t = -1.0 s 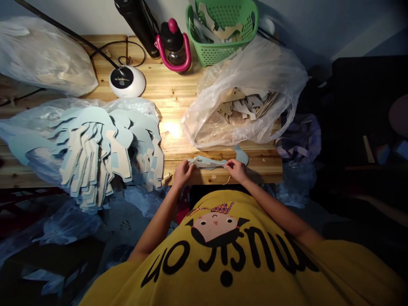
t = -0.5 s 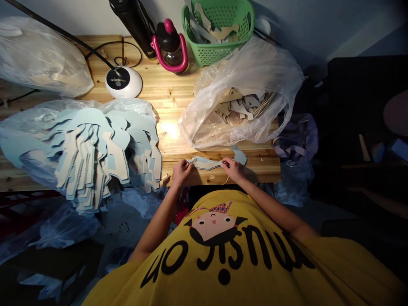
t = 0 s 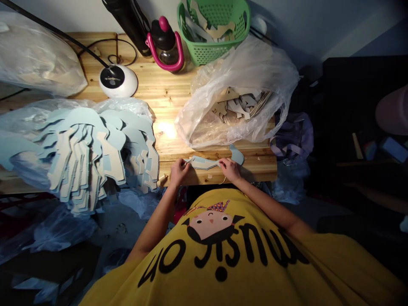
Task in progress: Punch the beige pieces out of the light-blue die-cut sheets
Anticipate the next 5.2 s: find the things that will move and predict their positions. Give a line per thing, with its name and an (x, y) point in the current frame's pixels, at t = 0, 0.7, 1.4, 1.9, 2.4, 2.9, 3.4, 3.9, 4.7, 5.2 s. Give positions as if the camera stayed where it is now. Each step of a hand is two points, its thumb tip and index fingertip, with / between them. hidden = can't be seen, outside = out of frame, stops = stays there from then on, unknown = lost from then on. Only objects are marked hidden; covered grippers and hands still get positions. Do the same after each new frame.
light-blue curved die-cut sheet: (215, 162) (215, 162) (215, 162) (215, 162) (215, 162) (211, 164) (211, 162) (141, 141) hidden hidden
beige angular die-cut piece: (203, 165) (199, 164) (198, 164) (198, 164) (198, 164) (199, 164) (200, 164) (128, 165) hidden hidden
beige angular die-cut piece: hidden hidden hidden hidden hidden hidden hidden hidden (235, 118) (229, 126)
left hand: (189, 164)/(185, 166) (189, 166)/(187, 165) (169, 157)/(163, 149) (186, 164)/(181, 164) (191, 167)/(194, 160) (192, 167)/(192, 164) (191, 168)/(190, 163) (126, 178)/(129, 178) (212, 162)/(214, 156) (215, 162)/(218, 155)
right hand: (222, 164)/(219, 163) (210, 166)/(207, 162) (207, 166)/(205, 160) (207, 166)/(205, 160) (207, 169)/(205, 160) (211, 169)/(208, 165) (211, 168)/(210, 163) (241, 120)/(241, 120) (238, 126)/(238, 132) (232, 140)/(234, 144)

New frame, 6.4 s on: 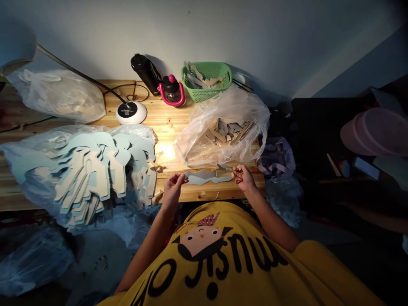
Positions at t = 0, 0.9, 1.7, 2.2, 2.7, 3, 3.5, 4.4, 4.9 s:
beige angular die-cut piece: (207, 173) (194, 183) (198, 181) (199, 180) (200, 180) (200, 179) (200, 179) (197, 178) (193, 178)
left hand: (185, 174)/(186, 178) (187, 180)/(186, 180) (190, 179)/(189, 183) (191, 179)/(191, 183) (192, 180)/(190, 183) (192, 180)/(190, 183) (192, 180)/(190, 183) (188, 182)/(185, 178) (183, 177)/(185, 177)

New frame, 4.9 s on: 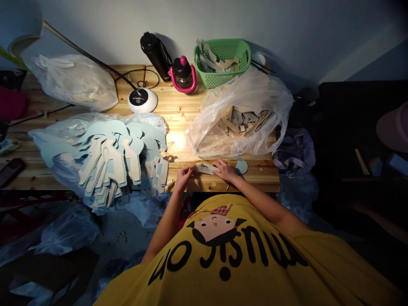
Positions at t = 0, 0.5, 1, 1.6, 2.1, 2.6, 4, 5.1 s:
light-blue curved die-cut sheet: (218, 169) (218, 169) (218, 169) (218, 169) (216, 170) (219, 175) (224, 179) (227, 178)
beige angular die-cut piece: (204, 169) (203, 169) (205, 169) (205, 169) (206, 167) hidden (212, 177) (215, 176)
left hand: (195, 168)/(196, 167) (181, 156)/(182, 159) (168, 152)/(164, 147) (194, 166)/(193, 169) (216, 190)/(216, 185) (213, 191)/(213, 189) (197, 173)/(197, 176) (205, 176)/(205, 174)
right hand: (214, 171)/(213, 166) (214, 171)/(214, 166) (214, 171)/(214, 166) (213, 169)/(212, 166) (216, 176)/(209, 167) (220, 177)/(215, 169) (227, 181)/(228, 179) (227, 179)/(226, 177)

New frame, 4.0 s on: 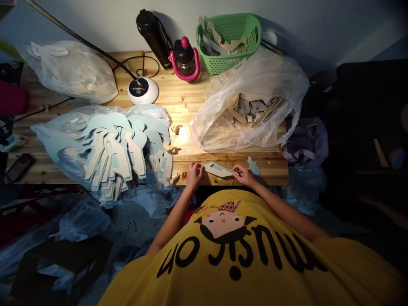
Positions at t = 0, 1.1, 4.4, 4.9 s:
stack of light-blue and beige sheets: (113, 153) (113, 153) (114, 154) (126, 149)
left hand: (202, 167)/(202, 169) (210, 170)/(211, 167) (87, 167)/(82, 158) (122, 158)/(107, 151)

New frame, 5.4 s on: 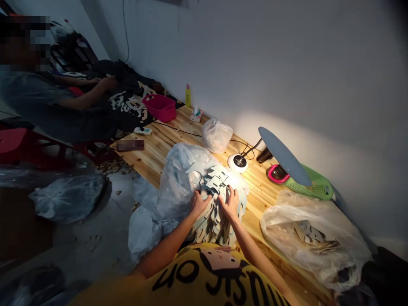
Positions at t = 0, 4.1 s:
stack of light-blue and beige sheets: (215, 200) (235, 222)
left hand: (210, 197)/(202, 193) (235, 202)/(234, 200)
right hand: (218, 196)/(228, 186) (247, 194)/(246, 195)

